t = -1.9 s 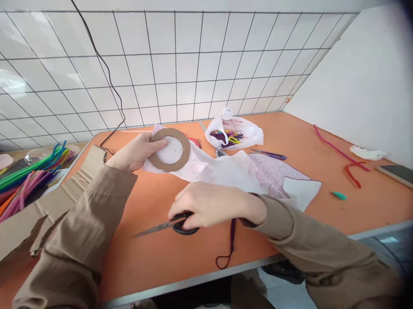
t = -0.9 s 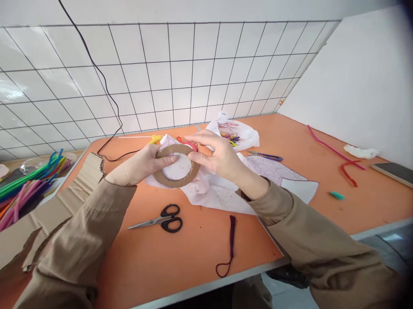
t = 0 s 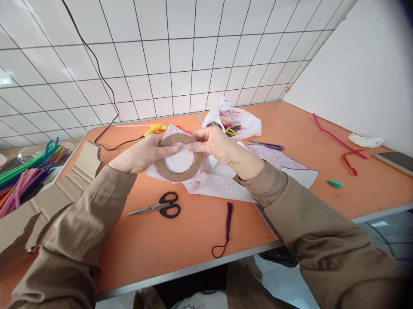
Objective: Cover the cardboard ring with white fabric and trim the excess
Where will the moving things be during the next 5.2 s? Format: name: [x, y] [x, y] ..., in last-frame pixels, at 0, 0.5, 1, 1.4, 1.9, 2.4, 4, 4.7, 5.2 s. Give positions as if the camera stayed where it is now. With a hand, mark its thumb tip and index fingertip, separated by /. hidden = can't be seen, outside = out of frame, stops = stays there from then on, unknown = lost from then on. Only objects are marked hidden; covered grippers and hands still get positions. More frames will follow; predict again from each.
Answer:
brown cardboard ring: [179, 157] [178, 157] [178, 155] [180, 155] [180, 154] [160, 136] [171, 129] [179, 119] [177, 125]
white fabric with purple pattern: [223, 178] [223, 177] [221, 180] [220, 181] [219, 179] [224, 176] [227, 167] [233, 162] [234, 162]
black-handled scissors: [159, 207] [159, 207] [159, 207] [159, 207] [159, 207] [159, 207] [160, 206] [183, 177] [185, 170]
left hand: [186, 146]/[188, 149] [186, 148]/[188, 146] [186, 141]/[186, 143] [187, 142]/[186, 142] [184, 140]/[184, 142] [159, 125]/[162, 128] [173, 118]/[173, 122] [181, 110]/[182, 109] [177, 113]/[178, 116]
right hand: [182, 146]/[183, 144] [185, 144]/[184, 149] [186, 145]/[178, 130] [187, 146]/[176, 132] [185, 145]/[177, 134] [188, 159]/[199, 166] [175, 211]/[161, 211] [182, 179]/[176, 183] [188, 168]/[176, 171]

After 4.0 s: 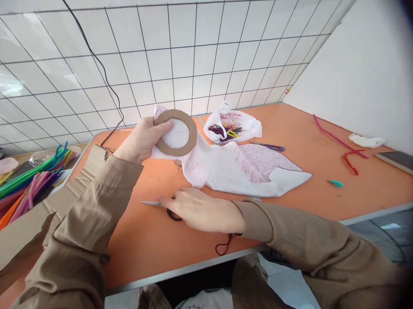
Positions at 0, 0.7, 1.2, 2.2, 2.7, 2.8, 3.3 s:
brown cardboard ring: [175, 132] [182, 123] [180, 128] [178, 138] [170, 132] [173, 132] [175, 134]
black-handled scissors: [165, 205] [188, 177] [189, 171] [182, 192] [190, 202] [190, 196] [200, 179]
left hand: [177, 122]/[177, 126] [184, 114]/[185, 113] [181, 118]/[181, 120] [180, 125]/[179, 131] [170, 120]/[171, 124] [172, 120]/[174, 122] [172, 122]/[176, 123]
right hand: [180, 210]/[166, 210] [187, 179]/[181, 183] [193, 169]/[181, 171] [181, 199]/[169, 196] [203, 209]/[177, 208] [199, 203]/[176, 204] [199, 186]/[185, 179]

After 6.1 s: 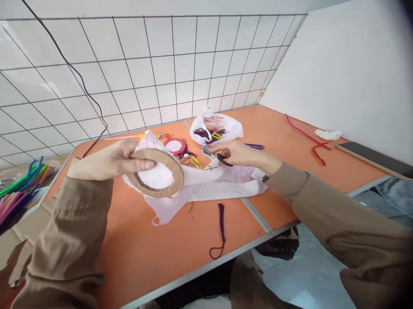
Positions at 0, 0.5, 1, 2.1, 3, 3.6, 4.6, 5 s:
brown cardboard ring: [155, 173] [159, 197] [159, 201] [157, 161] [140, 131] [144, 135] stops
white fabric with purple pattern: [201, 183] [207, 188] [204, 191] [197, 186] [179, 113] [170, 133] stops
black-handled scissors: [215, 157] [196, 165] [195, 170] [233, 170] [197, 164] [170, 159] [167, 154] [168, 154]
left hand: [156, 166]/[162, 166] [157, 197]/[169, 198] [138, 145]/[153, 152] [155, 151]/[158, 149] [131, 128]/[131, 126] [137, 135]/[136, 132] stops
right hand: [218, 160]/[211, 157] [203, 169]/[195, 165] [202, 173]/[193, 170] [231, 173]/[222, 169] unknown

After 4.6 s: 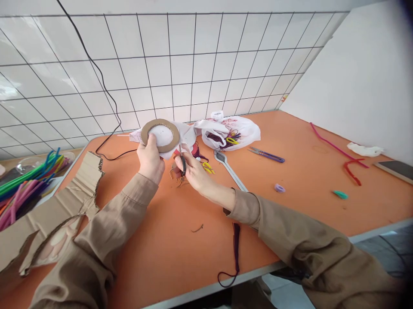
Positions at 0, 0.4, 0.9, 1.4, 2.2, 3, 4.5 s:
brown cardboard ring: [160, 136] [160, 135] [157, 134] [158, 135] [161, 135] hidden [150, 124]
white fabric with purple pattern: [185, 134] [185, 134] [184, 134] [184, 134] [186, 135] hidden [176, 133]
black-handled scissors: [181, 157] [182, 157] [181, 156] [181, 158] [185, 158] [161, 189] [174, 220]
right hand: [172, 156]/[179, 165] [173, 158]/[178, 164] [174, 160]/[177, 166] [176, 161]/[179, 168] [177, 158]/[178, 164] [170, 196]/[166, 192] [183, 229]/[182, 216]

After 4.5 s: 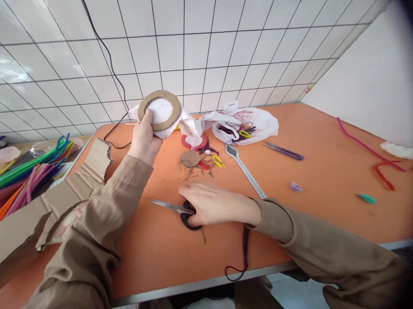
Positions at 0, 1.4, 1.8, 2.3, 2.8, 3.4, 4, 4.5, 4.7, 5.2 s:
brown cardboard ring: [159, 111] [160, 112] [161, 113] [163, 113] [164, 115] [171, 120] [171, 121] [173, 122] stops
white fabric with purple pattern: [187, 121] [188, 121] [189, 122] [190, 123] [190, 124] [197, 126] [196, 125] [198, 124] stops
black-handled scissors: [181, 210] [189, 162] [188, 160] [191, 156] [193, 153] [196, 150] stops
left hand: [149, 108]/[150, 103] [151, 110]/[152, 107] [152, 110]/[152, 107] [153, 109]/[155, 107] [154, 111]/[156, 109] [163, 115]/[165, 114] [162, 117]/[165, 115] [165, 117]/[167, 116] stops
right hand: [191, 221]/[190, 207] [191, 178]/[168, 166] [187, 167]/[179, 170] [182, 162]/[186, 166] [183, 158]/[187, 162] [186, 152]/[189, 158] [188, 148]/[189, 158] [188, 148]/[190, 158] [188, 146]/[193, 156] [189, 147]/[193, 160]

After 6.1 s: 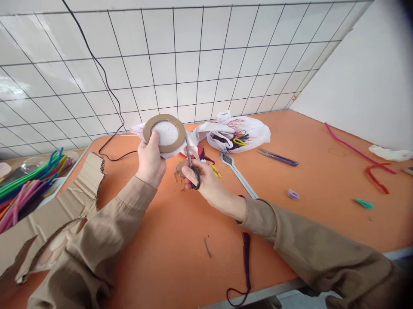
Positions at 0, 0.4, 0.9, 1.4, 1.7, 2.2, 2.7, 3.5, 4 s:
right hand: [179, 166]/[184, 174] [179, 166]/[184, 174] [182, 162]/[187, 176] [180, 163]/[186, 172] [184, 159]/[187, 175] [184, 159]/[188, 173] [184, 156]/[189, 168] [184, 157]/[188, 169] [184, 157]/[192, 169]

